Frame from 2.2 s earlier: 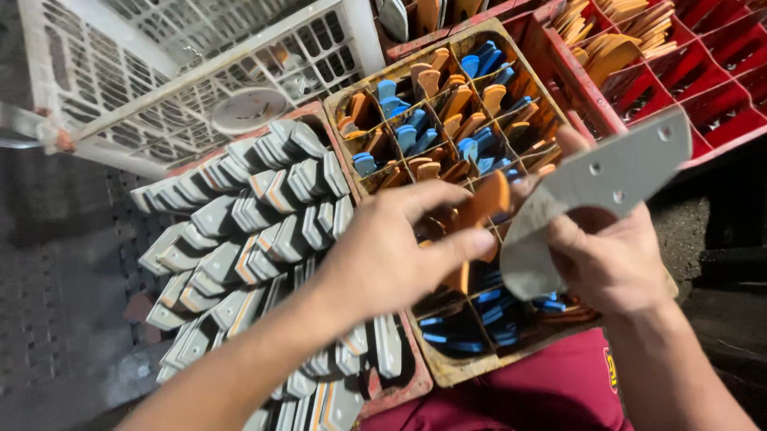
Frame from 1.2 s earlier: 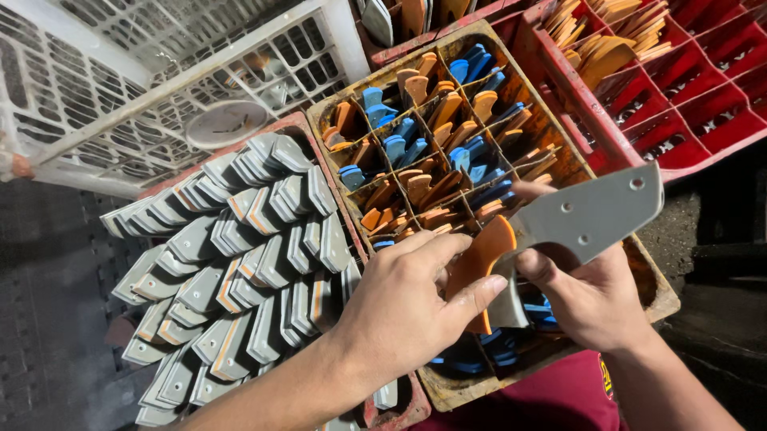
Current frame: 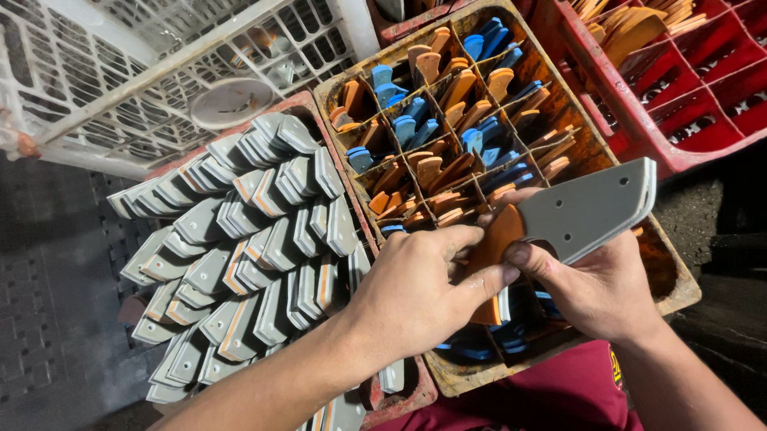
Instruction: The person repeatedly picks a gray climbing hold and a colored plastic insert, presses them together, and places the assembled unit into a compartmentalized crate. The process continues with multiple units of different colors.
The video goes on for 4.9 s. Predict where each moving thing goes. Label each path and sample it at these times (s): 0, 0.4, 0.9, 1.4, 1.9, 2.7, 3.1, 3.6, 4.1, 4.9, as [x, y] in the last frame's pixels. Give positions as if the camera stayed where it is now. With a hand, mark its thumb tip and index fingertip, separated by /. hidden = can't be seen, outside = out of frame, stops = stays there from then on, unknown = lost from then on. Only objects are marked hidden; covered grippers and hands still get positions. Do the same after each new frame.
gray curved plate stack with holes: [557, 221] [546, 222] [557, 228] [557, 226] [550, 207] [509, 206] [533, 194] [525, 205] [433, 154] [466, 171]
orange curved insert: [494, 251] [489, 249] [500, 247] [503, 244] [514, 235] [479, 243] [504, 252] [488, 288] [431, 223] [453, 241]
orange curved insert: hidden hidden hidden hidden hidden hidden hidden hidden [454, 259] [513, 224]
left hand: [510, 274]/[489, 251] [508, 272]/[487, 251] [517, 280]/[482, 260] [514, 282]/[482, 258] [518, 273]/[510, 246] [478, 282]/[478, 253] [512, 295]/[513, 261] [501, 269]/[514, 243] [432, 199]/[437, 174] [460, 222]/[468, 190]
right hand: [517, 252]/[509, 204] [509, 255]/[510, 206] [513, 258]/[519, 211] [513, 254]/[521, 216] [520, 243]/[532, 201] [516, 245]/[514, 223] [554, 242]/[535, 195] [640, 241]/[646, 194] [505, 287]/[497, 235] [528, 225]/[529, 157]

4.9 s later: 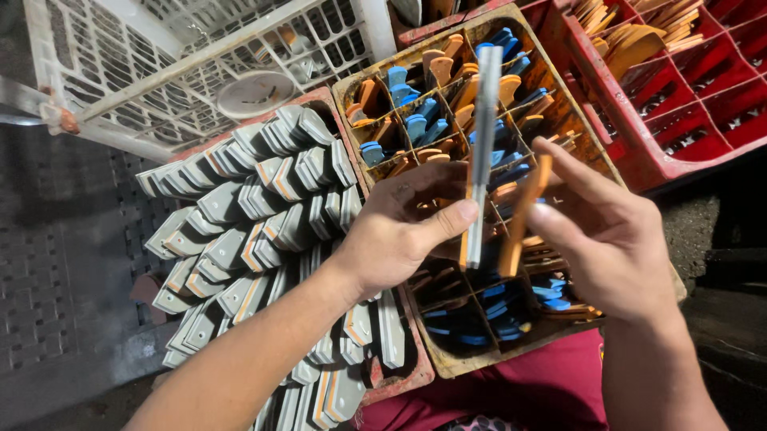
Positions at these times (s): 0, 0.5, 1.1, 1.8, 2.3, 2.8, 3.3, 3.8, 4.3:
gray curved plate stack with holes: [482, 162] [486, 165] [484, 169] [486, 165] [492, 174] [491, 177] [502, 196] [503, 155] [542, 159]
orange curved insert: [466, 227] [470, 224] [469, 231] [469, 230] [471, 228] [471, 232] [474, 274] hidden hidden
orange curved insert: [524, 215] [494, 216] [492, 217] [491, 216] [491, 223] [493, 225] [503, 251] [504, 221] [508, 221]
left hand: [474, 209]/[482, 181] [481, 212]/[488, 184] [481, 214]/[489, 184] [484, 215]/[495, 184] [487, 232]/[499, 188] [484, 234]/[493, 191] [497, 260]/[498, 198] [485, 249]/[479, 226] [512, 284]/[488, 230]
right hand: [538, 216]/[542, 153] [498, 211]/[498, 165] [496, 212]/[496, 166] [496, 209]/[493, 169] [496, 217]/[491, 174] [500, 221]/[495, 183] [524, 225]/[492, 191] [518, 213]/[523, 194] [545, 214]/[555, 201]

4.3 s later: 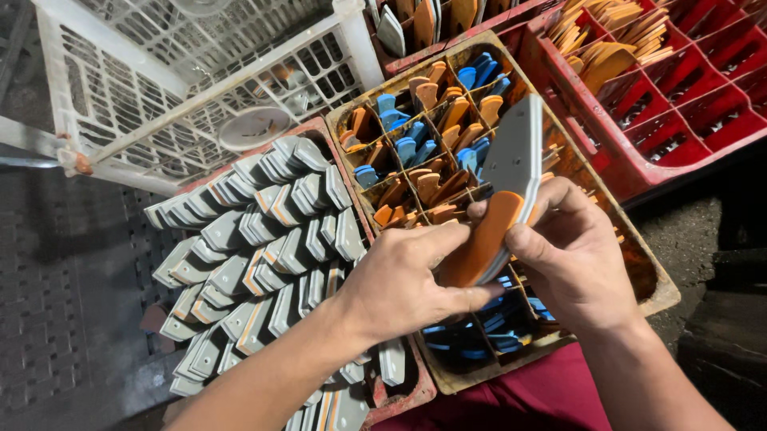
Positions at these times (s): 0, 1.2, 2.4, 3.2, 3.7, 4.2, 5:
gray curved plate stack with holes: [513, 180] [524, 191] [614, 347] [596, 275] [566, 315] [578, 334] [535, 316]
orange curved insert: hidden [474, 249] [590, 362] [581, 302] [555, 314] [564, 335] [520, 332]
orange curved insert: [485, 239] [500, 249] [619, 372] [612, 313] [579, 336] [591, 350] [548, 340]
left hand: [494, 300]/[469, 249] [495, 286]/[483, 267] [556, 291]/[588, 325] [540, 242]/[591, 271] [537, 260]/[567, 283] [531, 260]/[570, 293] [498, 252]/[546, 303]
right hand: [518, 232]/[529, 219] [519, 235]/[504, 207] outside/[588, 329] [638, 251]/[572, 268] [542, 265]/[554, 271] [566, 308]/[569, 310] [516, 269]/[538, 275]

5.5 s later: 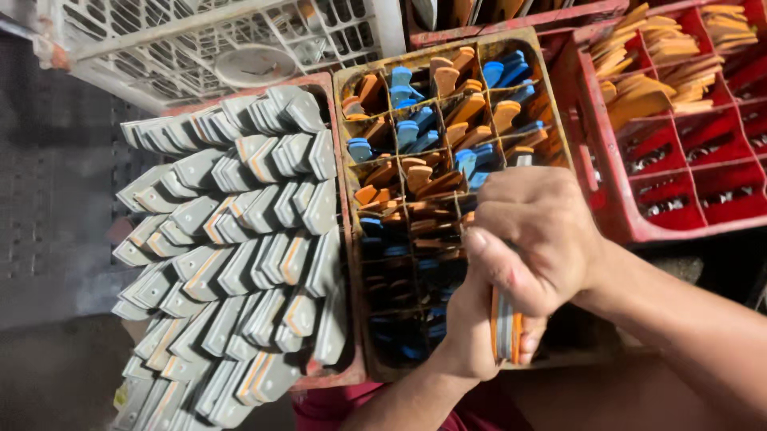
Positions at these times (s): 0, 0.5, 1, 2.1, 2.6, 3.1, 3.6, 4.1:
gray curved plate stack with holes: [506, 305] [516, 214] [501, 193] [438, 319] hidden hidden hidden hidden
orange curved insert: [494, 323] hidden hidden [417, 319] hidden hidden hidden hidden
orange curved insert: [518, 329] [496, 285] hidden hidden hidden hidden hidden hidden
left hand: [487, 261]/[528, 301] [448, 235]/[510, 255] [451, 243]/[490, 258] [443, 353]/[445, 325] [253, 45]/[221, 3] [241, 76]/[196, 1] [317, 375]/[333, 284] [266, 413]/[239, 356]
right hand: [473, 235]/[507, 246] [471, 209]/[511, 220] [424, 235]/[484, 231] [442, 306]/[431, 263] [494, 146]/[497, 138] [536, 287]/[494, 272] [500, 298]/[479, 258] [506, 299]/[488, 255]

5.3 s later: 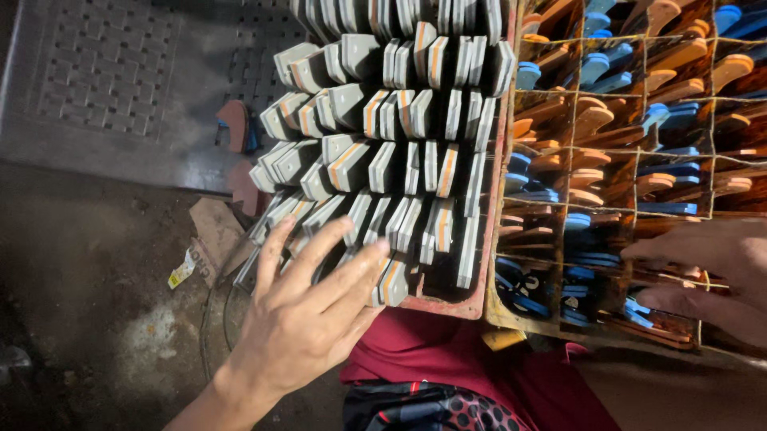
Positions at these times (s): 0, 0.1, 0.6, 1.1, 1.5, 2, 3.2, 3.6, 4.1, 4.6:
gray plate stack with orange stripe: [357, 285] [357, 285] [374, 314] [675, 298] outside [670, 197] [699, 190] [736, 181] outside outside
blue curved insert: hidden hidden hidden hidden hidden hidden [745, 228] [735, 203] [712, 171] [713, 164]
left hand: [374, 308]/[371, 270] [379, 308]/[376, 274] outside/[387, 422] [702, 389]/outside [764, 319]/outside [673, 222]/[685, 200] [706, 230]/[729, 200] [746, 164]/[752, 105] [726, 193]/[691, 179] [739, 192]/[704, 154]
right hand: [636, 300]/[627, 248] [630, 298]/[621, 250] [642, 317]/[618, 259] [651, 359]/[655, 226] outside [706, 389]/[702, 371] [758, 252]/[716, 212] [726, 228]/[710, 217] outside/[761, 153] [732, 187]/[718, 147]

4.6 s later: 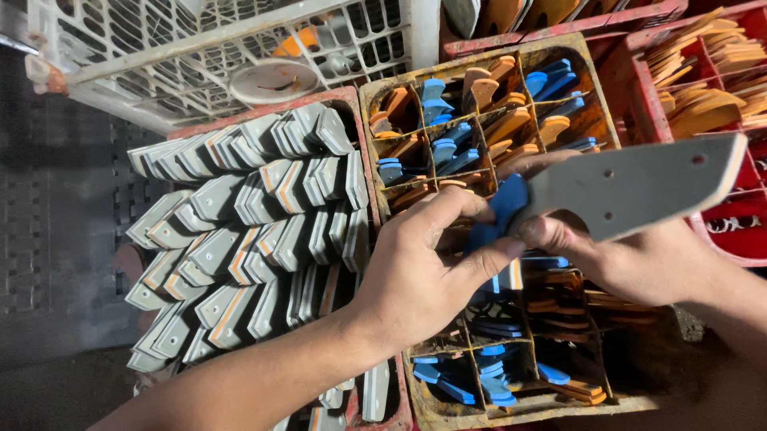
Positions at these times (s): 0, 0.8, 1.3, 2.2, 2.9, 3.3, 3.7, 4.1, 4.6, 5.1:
gray plate stack with orange stripe: [587, 194] [573, 178] [563, 179] [579, 181] [580, 205] [571, 205] [539, 198] [520, 189] [591, 124] [584, 175]
blue curved insert: [500, 227] [497, 219] [498, 219] [499, 215] [503, 222] [505, 227] [508, 248] [500, 225] [507, 217] [519, 246]
left hand: [523, 251]/[493, 218] [508, 253]/[504, 216] [511, 252]/[500, 218] [516, 259]/[509, 218] [515, 266]/[505, 246] [515, 278]/[509, 261] [522, 288]/[498, 255] [491, 268]/[461, 276] [505, 249]/[524, 248] [512, 281]/[488, 275]
right hand: [531, 235]/[517, 195] [528, 220]/[514, 208] [514, 219]/[507, 207] [522, 216]/[514, 204] [518, 233]/[513, 196] [526, 252]/[508, 198] [550, 243]/[524, 220] [543, 230]/[524, 198] [563, 224]/[511, 196] [546, 235]/[507, 215]

